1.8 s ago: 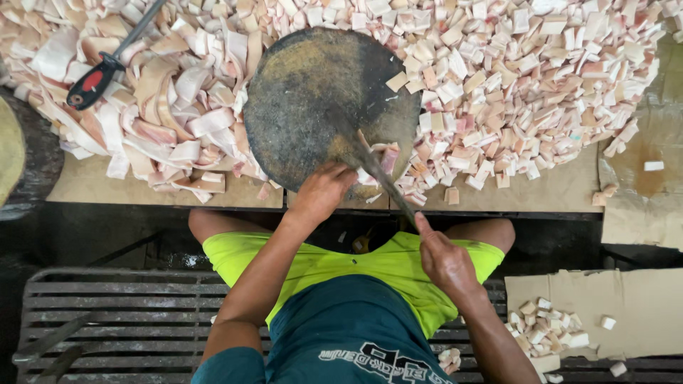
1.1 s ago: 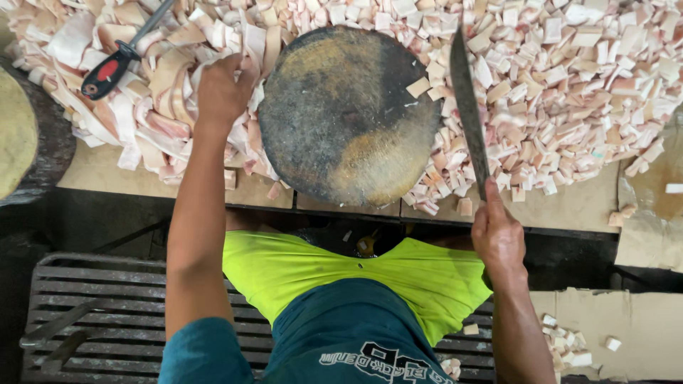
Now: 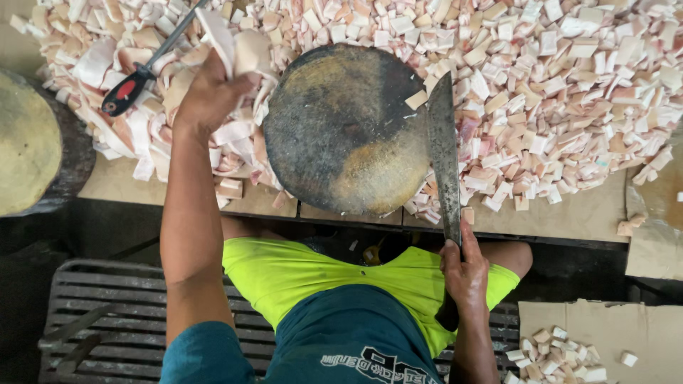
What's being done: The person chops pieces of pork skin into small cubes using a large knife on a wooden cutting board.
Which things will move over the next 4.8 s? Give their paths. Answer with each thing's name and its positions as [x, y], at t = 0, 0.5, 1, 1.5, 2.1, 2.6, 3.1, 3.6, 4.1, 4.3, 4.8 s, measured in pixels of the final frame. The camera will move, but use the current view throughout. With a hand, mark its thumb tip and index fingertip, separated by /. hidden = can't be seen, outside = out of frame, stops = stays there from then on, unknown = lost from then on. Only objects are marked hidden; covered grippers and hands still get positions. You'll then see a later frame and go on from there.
large machete-style knife: [445, 160] [435, 174] [432, 160] [423, 167] [445, 148] [435, 143] [402, 162] [372, 212] [471, 151] [457, 160] [404, 168]
short white pork skin strip: [218, 38] [284, 112] [388, 181] [380, 187] [378, 192] [376, 191] [376, 193] hidden hidden hidden hidden
flat beige pork skin strip: [252, 53] [311, 132] [297, 129] [297, 129] [297, 129] [297, 129] [297, 129] [299, 127] [333, 145] [381, 169] [390, 180]
left hand: [256, 79]/[242, 51] [284, 124]/[277, 119] [381, 185]/[383, 175] [358, 212]/[359, 179] [350, 213]/[360, 197] [349, 206]/[357, 200] [354, 203]/[363, 197] [291, 149]/[276, 124] [326, 169]/[322, 156] [363, 185]/[369, 180] [379, 203]/[377, 189]
right hand: [448, 243]/[461, 218] [440, 254]/[452, 229] [448, 253]/[463, 226] [446, 251]/[451, 223] [451, 260]/[463, 237] [444, 258]/[457, 235] [427, 265]/[432, 239] [426, 289]/[424, 260] [478, 241]/[487, 217] [457, 252]/[471, 228] [440, 258]/[438, 230]

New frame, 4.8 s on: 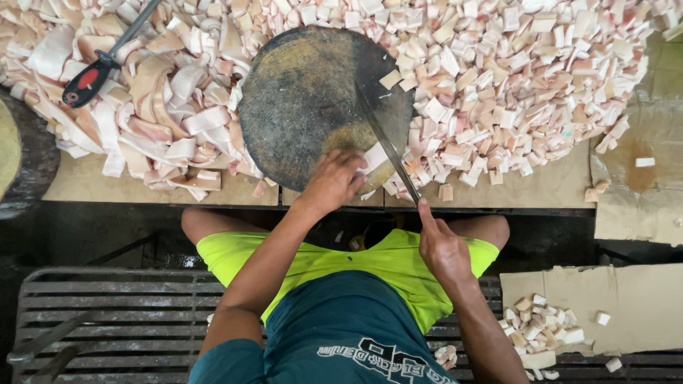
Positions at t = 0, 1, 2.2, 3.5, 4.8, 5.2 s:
large machete-style knife: [386, 144] [384, 148] [352, 189] [417, 132] [365, 162] [364, 175]
flat beige pork skin strip: [372, 159] [358, 173] hidden hidden hidden hidden
left hand: [364, 182]/[362, 168] [328, 193]/[340, 181] [249, 136]/[251, 118] [357, 189]/[366, 174] [350, 193]/[362, 182] [274, 132]/[281, 119]
right hand: [427, 229]/[423, 202] [423, 232]/[421, 204] [412, 256]/[401, 230] [431, 231]/[444, 206] [407, 247]/[403, 215] [420, 258]/[415, 229]

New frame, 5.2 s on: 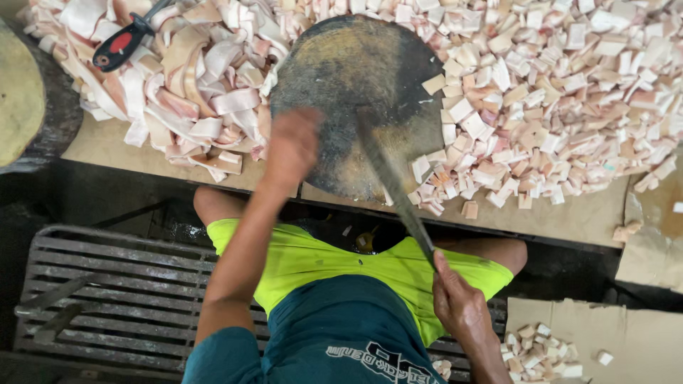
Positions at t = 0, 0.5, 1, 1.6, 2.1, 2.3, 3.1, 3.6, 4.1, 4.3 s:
large machete-style knife: [394, 187] [463, 134] [491, 143] [437, 159] [463, 149] [471, 149] [447, 149] [447, 146] [446, 149] [417, 152]
long white pork skin strip: hidden hidden [257, 52] [299, 119] [374, 96] [409, 161] [388, 180] [381, 180] stops
long pink and white pork skin strip: hidden hidden hidden [302, 83] [280, 95] [272, 100] stops
left hand: [311, 130]/[320, 118] [270, 42]/[278, 33] [241, 67]/[228, 42] [285, 140]/[280, 116] [368, 149]/[364, 107] [384, 193]/[388, 162] [343, 207]/[353, 176] [345, 201]/[351, 185] [356, 201]/[359, 188] [356, 200]/[359, 187]
right hand: [438, 281]/[439, 252] [487, 225]/[490, 200] [491, 241]/[505, 214] [445, 239]/[455, 213] [457, 240]/[473, 213] [461, 248]/[478, 222] [461, 249]/[473, 224] [463, 246]/[473, 222] [458, 256]/[474, 233] [441, 254]/[447, 225]

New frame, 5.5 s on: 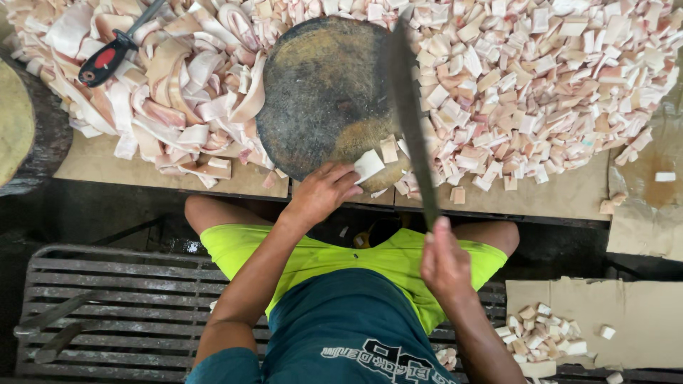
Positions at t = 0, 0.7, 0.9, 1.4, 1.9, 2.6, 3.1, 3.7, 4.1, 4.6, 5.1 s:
large machete-style knife: [412, 126] [367, 164] [384, 145] [457, 99] [511, 120] [392, 139] [325, 119] [446, 154] [441, 134] [395, 151] [494, 117]
long pink and white pork skin strip: [251, 99] [251, 99] [251, 99] [241, 80] [285, 84] [305, 149] [288, 164] [353, 134] [366, 164] [352, 174] [373, 156]
left hand: [359, 193]/[356, 177] [363, 191]/[356, 177] [360, 193]/[347, 174] [245, 102]/[232, 80] [298, 91]/[289, 66] [294, 207]/[294, 197] [273, 211]/[275, 198] [332, 182]/[338, 161] [316, 183]/[333, 179] [315, 190]/[320, 175] [354, 186]/[350, 150]
right hand: [429, 234]/[444, 214] [413, 245]/[410, 214] [428, 248]/[430, 217] [491, 179]/[493, 156] [492, 216]/[511, 187] [427, 221]/[432, 197] [413, 182]/[392, 150] [452, 237]/[466, 212] [453, 229]/[468, 203] [426, 239]/[428, 210] [481, 240]/[504, 216]

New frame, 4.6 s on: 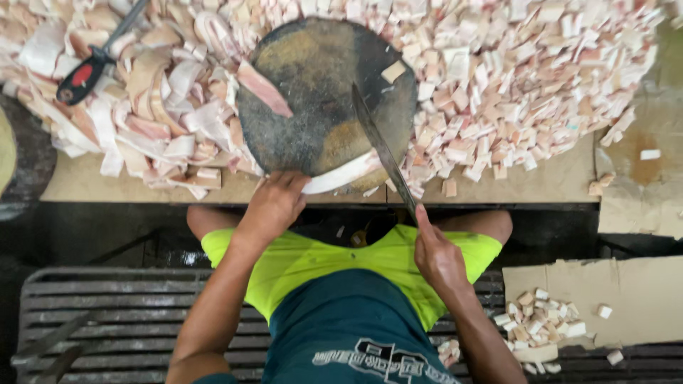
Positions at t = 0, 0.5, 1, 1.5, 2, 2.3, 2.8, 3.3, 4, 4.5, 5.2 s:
large machete-style knife: [383, 149] [476, 108] [442, 127] [436, 122] [427, 121] [396, 137] [404, 131] [405, 118] [378, 155] [377, 148] [502, 84]
long pink and white pork skin strip: [341, 175] [360, 155] [370, 164] [362, 169] [353, 169] [355, 168] [356, 170] [360, 164] [354, 164] [348, 163] hidden
left hand: [305, 193]/[310, 178] [344, 187]/[337, 151] [360, 176]/[364, 157] [343, 194]/[340, 165] [322, 189]/[326, 170] [330, 190]/[333, 176] [339, 189]/[339, 176] [348, 183]/[347, 170] [353, 182]/[346, 178] [324, 171]/[331, 148] [264, 99]/[256, 77]
right hand: [420, 234]/[419, 205] [472, 232]/[493, 207] [457, 237]/[472, 212] [456, 237]/[470, 214] [445, 235]/[458, 211] [437, 230]/[438, 204] [438, 236]/[447, 209] [431, 232]/[442, 205] [421, 234]/[417, 206] [422, 241]/[422, 210] [510, 181]/[526, 156]

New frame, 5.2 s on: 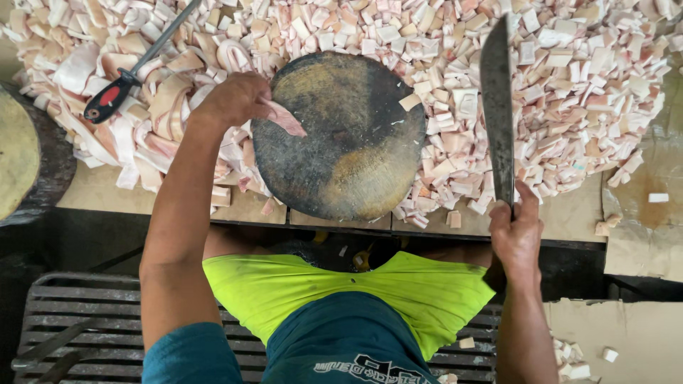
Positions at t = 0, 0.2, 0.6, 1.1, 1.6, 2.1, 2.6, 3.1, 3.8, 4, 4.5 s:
large machete-style knife: [498, 115] [501, 135] [457, 177] [484, 142] [461, 135] [424, 148] [409, 164] [375, 169] [417, 141] [363, 171] [378, 178]
pointed pink pork skin strip: [282, 116] [283, 112] [362, 170] [384, 183] [380, 185] [380, 185] [365, 195] [363, 191] [360, 186] [355, 188] [353, 190]
left hand: [272, 117]/[265, 96] [273, 119]/[258, 105] [368, 166]/[363, 162] [366, 202]/[366, 186] [368, 201]/[366, 189] [374, 199]/[372, 187] [342, 223]/[343, 204] [348, 209]/[348, 198] [356, 206]/[351, 197] [355, 204]/[351, 196] [356, 210]/[345, 198]
right hand: [504, 207]/[520, 184] [486, 224]/[502, 202] [443, 260]/[461, 230] [463, 263]/[488, 252] [453, 257]/[474, 241] [435, 255]/[450, 236] [427, 251]/[436, 230] [416, 255]/[411, 225] [433, 257]/[447, 236] [406, 255]/[403, 228] [416, 256]/[413, 229]

